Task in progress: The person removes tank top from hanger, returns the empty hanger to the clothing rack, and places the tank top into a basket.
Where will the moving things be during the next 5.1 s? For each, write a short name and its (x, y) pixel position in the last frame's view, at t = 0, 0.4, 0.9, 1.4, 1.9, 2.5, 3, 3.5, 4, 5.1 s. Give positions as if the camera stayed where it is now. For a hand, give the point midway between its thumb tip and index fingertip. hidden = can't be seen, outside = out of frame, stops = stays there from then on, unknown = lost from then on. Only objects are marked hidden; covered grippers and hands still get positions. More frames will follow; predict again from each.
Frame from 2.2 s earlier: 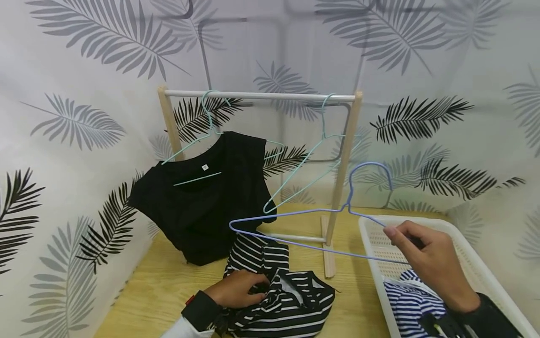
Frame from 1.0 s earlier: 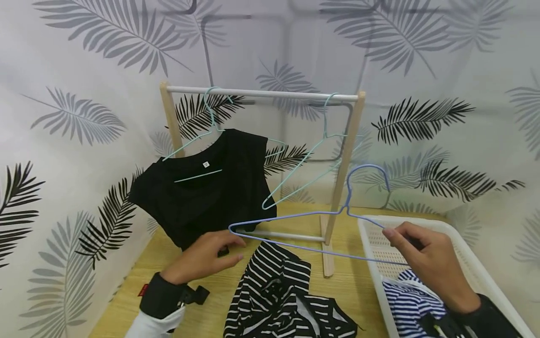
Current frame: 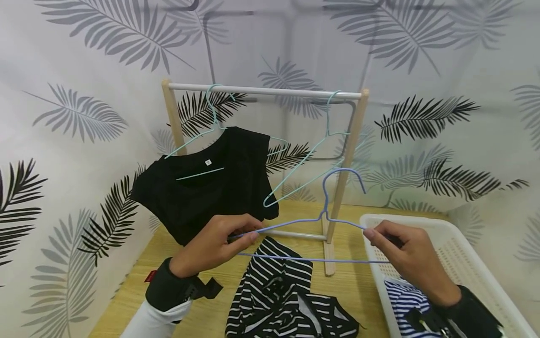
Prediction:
blue wire hanger: (319, 236) (317, 231) (287, 204) (240, 160) (231, 147) (233, 146) (251, 142) (268, 141) (275, 140) (284, 148)
left hand: (263, 229) (257, 224) (226, 208) (189, 192) (183, 182) (194, 174) (213, 162) (232, 157) (242, 155) (251, 162)
right hand: (361, 232) (363, 225) (380, 207) (367, 200) (354, 182) (346, 170) (341, 171) stops

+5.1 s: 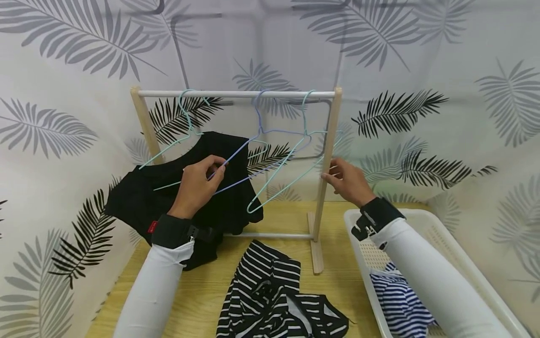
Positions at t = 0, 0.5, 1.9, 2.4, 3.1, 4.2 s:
left hand: (230, 166) (233, 168) (240, 166) (252, 177) (273, 203) unknown
right hand: (321, 172) (321, 173) (321, 172) (327, 174) (354, 190) unknown

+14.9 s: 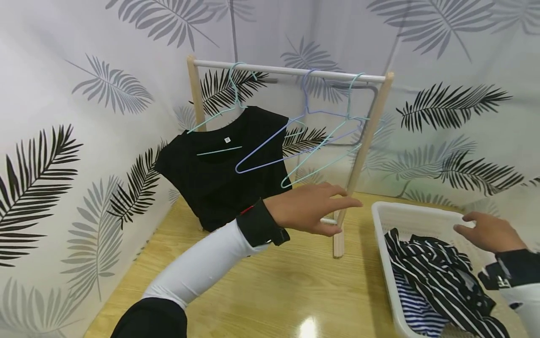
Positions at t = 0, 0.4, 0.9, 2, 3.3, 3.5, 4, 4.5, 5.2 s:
black tank top: (225, 171) (225, 171) (225, 171) (225, 171) (225, 171) (243, 171) (244, 169) (238, 163) (213, 157)
mint green wire hanger: (238, 125) (238, 125) (238, 125) (238, 125) (246, 125) (249, 124) (247, 122) (237, 108) (195, 110)
left hand: (345, 214) (319, 195) (271, 165) (200, 142) (221, 133) (221, 132) (220, 129) (209, 118) (166, 116)

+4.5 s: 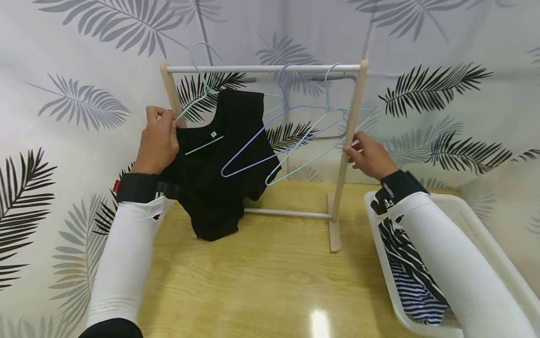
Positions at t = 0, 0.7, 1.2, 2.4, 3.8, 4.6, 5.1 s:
black tank top: (216, 168) (174, 170) (162, 186) (199, 225) (257, 250) (267, 248) (269, 251)
mint green wire hanger: (211, 113) (164, 119) (139, 141) (191, 176) (289, 222) (296, 232) (297, 234)
left hand: (186, 124) (139, 127) (109, 154) (155, 165) (258, 211) (268, 224) (268, 226)
right hand: (342, 148) (340, 149) (341, 148) (341, 148) (343, 146) (350, 186) (340, 229)

